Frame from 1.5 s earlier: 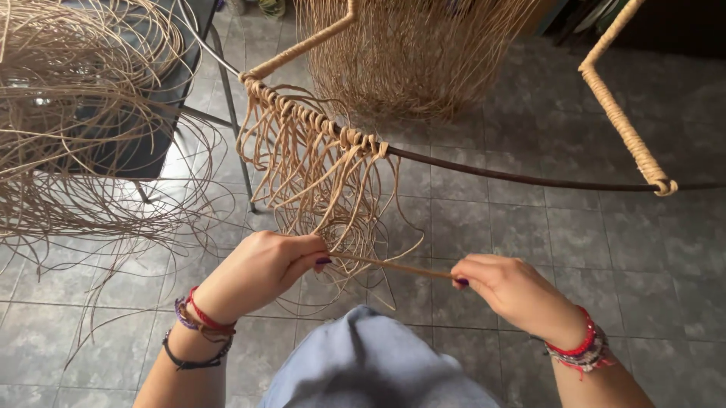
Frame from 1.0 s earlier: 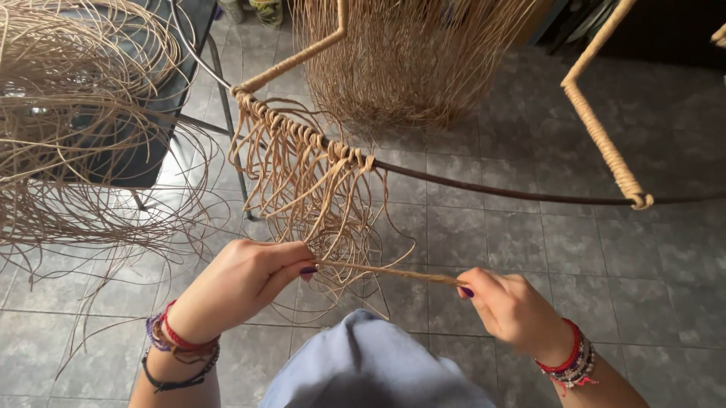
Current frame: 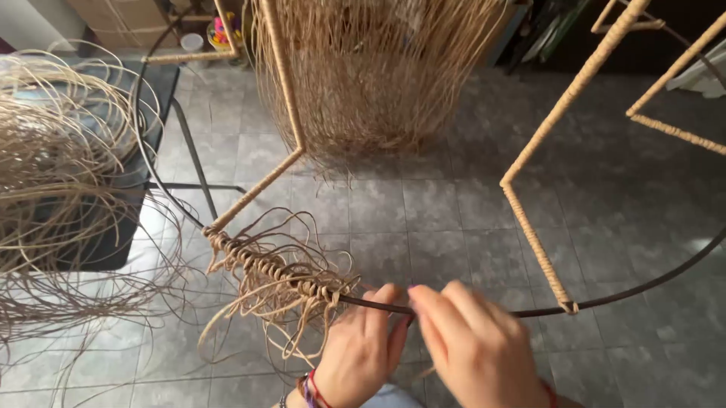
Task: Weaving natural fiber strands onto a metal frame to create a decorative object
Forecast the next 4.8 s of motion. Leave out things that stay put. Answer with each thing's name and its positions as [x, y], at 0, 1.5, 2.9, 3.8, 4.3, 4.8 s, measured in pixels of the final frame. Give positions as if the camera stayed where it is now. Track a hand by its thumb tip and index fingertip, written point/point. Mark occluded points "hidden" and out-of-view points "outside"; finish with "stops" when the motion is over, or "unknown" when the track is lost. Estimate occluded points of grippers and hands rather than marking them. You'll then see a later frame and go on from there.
tan fiber strand: [411, 317] [373, 317] [373, 321] [337, 307] [290, 342] [291, 309]
left hand: [404, 321]/[396, 291] [296, 378]/[277, 399] [159, 331]/[151, 332] [240, 308]/[241, 300] [248, 369]/[291, 315] [207, 269]/[250, 277]
right hand: [421, 303]/[415, 292] [397, 346]/[392, 340] [386, 348]/[383, 342] [341, 335]/[341, 331] [328, 350]/[322, 319] [333, 335]/[331, 317]

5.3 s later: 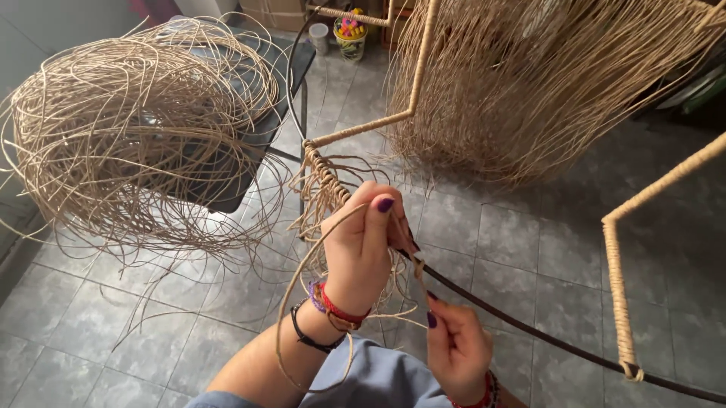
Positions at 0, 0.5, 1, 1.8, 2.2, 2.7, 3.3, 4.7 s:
tan fiber strand: [420, 272] [411, 303] [401, 297] [417, 247] hidden hidden hidden hidden
tan fiber strand: hidden hidden hidden hidden hidden hidden [145, 168] [153, 139]
metal hoop frame with knotted fibers: [391, 241] [391, 241] [391, 241] [441, 254] [524, 228] stops
left hand: [379, 197]/[401, 217] [382, 334]/[397, 347] [363, 314]/[366, 341] [410, 267]/[425, 253] [328, 299]/[351, 280] [149, 229]/[149, 201] [173, 177]/[197, 176] [132, 121]/[143, 111]
right hand: [435, 317]/[435, 301] [407, 336]/[411, 335] [434, 305]/[430, 284] [467, 275]/[465, 271] [363, 318]/[352, 306] [179, 239]/[166, 213] [179, 171]/[188, 179] [197, 144]/[196, 160]

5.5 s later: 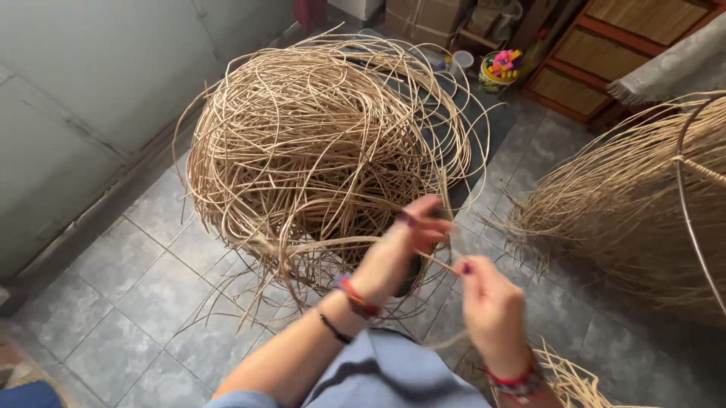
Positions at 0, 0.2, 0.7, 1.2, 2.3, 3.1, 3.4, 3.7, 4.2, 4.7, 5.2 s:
tan fiber strand: [431, 258] [429, 259] [393, 256] [412, 240] [443, 263] [492, 354] [501, 404] outside outside outside outside
left hand: [407, 217]/[438, 204] [387, 210]/[420, 195] [334, 209]/[374, 212] [385, 219]/[412, 219] [422, 230]/[457, 229] [471, 300]/[508, 329] outside outside outside outside outside
right hand: [467, 270]/[457, 270] [470, 273]/[458, 267] [458, 266]/[441, 258] [445, 258]/[433, 251] [470, 283]/[454, 286] [493, 402]/[477, 391] outside outside outside outside outside

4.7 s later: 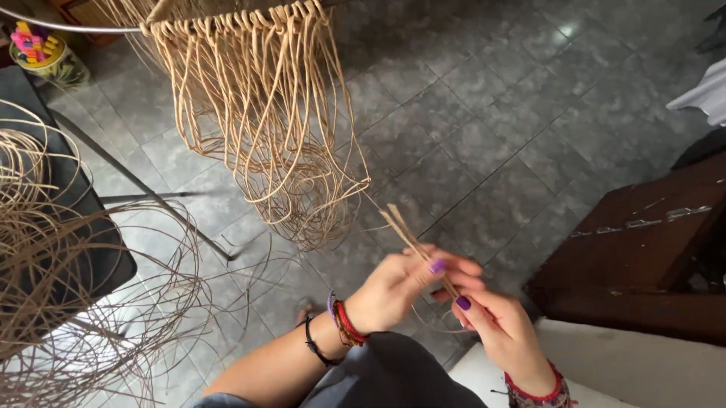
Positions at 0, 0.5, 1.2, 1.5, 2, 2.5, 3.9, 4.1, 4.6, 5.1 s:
tan fiber strand: [431, 261] [406, 217] [391, 172] [385, 139] [377, 152] [376, 164] [401, 126] [441, 90] outside [411, 53]
left hand: [437, 262]/[472, 274] [401, 250]/[388, 239] [397, 188]/[372, 156] [352, 212]/[356, 199] [344, 223]/[351, 209] [352, 208]/[350, 215] [376, 162]/[369, 170] [420, 124]/[399, 94] [393, 80]/[367, 34] [427, 88]/[422, 113]
right hand: [463, 300]/[444, 284] [446, 224]/[440, 225] [415, 150]/[417, 157] [441, 103]/[440, 111] [429, 108]/[428, 119] [408, 132]/[410, 138] [449, 88]/[441, 97] [472, 36]/[456, 44] outside [433, 69]/[412, 82]

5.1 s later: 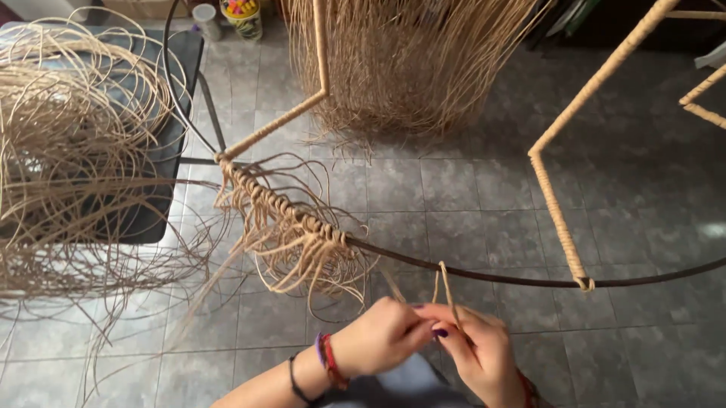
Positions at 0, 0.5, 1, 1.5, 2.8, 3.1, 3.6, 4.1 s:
tan fiber strand: [445, 283] [446, 290] [448, 286] [457, 294] [407, 277] [384, 274] [362, 300] [386, 291]
left hand: [435, 327]/[420, 338] [444, 306]/[435, 291] [416, 337]/[417, 330] [436, 287]/[455, 262] [328, 298]/[301, 266] [373, 349]/[412, 326] [289, 202]/[295, 257] [318, 158]/[321, 207]
right hand: [444, 327]/[425, 312] [447, 320]/[466, 330] [449, 326]/[439, 327] [461, 323]/[447, 322] [419, 312]/[409, 309] [404, 327]/[394, 314] [387, 318]/[378, 315] [398, 325]/[384, 318]

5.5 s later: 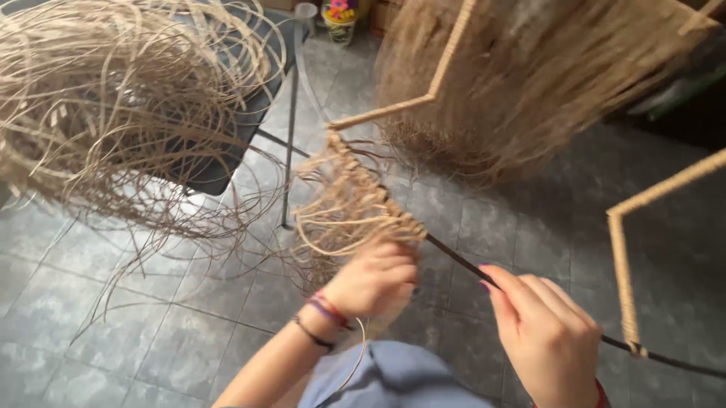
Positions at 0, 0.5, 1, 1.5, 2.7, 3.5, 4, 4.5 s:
tan fiber strand: hidden hidden hidden hidden [71, 40] [97, 60] [74, 52] [106, 57]
metal hoop frame with knotted fibers: [433, 241] [473, 203] hidden hidden hidden hidden hidden hidden
left hand: [406, 278]/[414, 281] [319, 321]/[339, 297] [84, 257]/[90, 231] [62, 158]/[60, 128] [58, 54]/[80, 72] [172, 129]/[181, 132] [107, 56]/[131, 53] [63, 39]/[82, 29]
right hand: [493, 281]/[484, 270] [313, 315]/[303, 294] [129, 269]/[112, 233] [116, 137]/[102, 115] [149, 95]/[144, 102] [148, 89]/[145, 82] [174, 95]/[169, 106] [180, 83]/[172, 89]

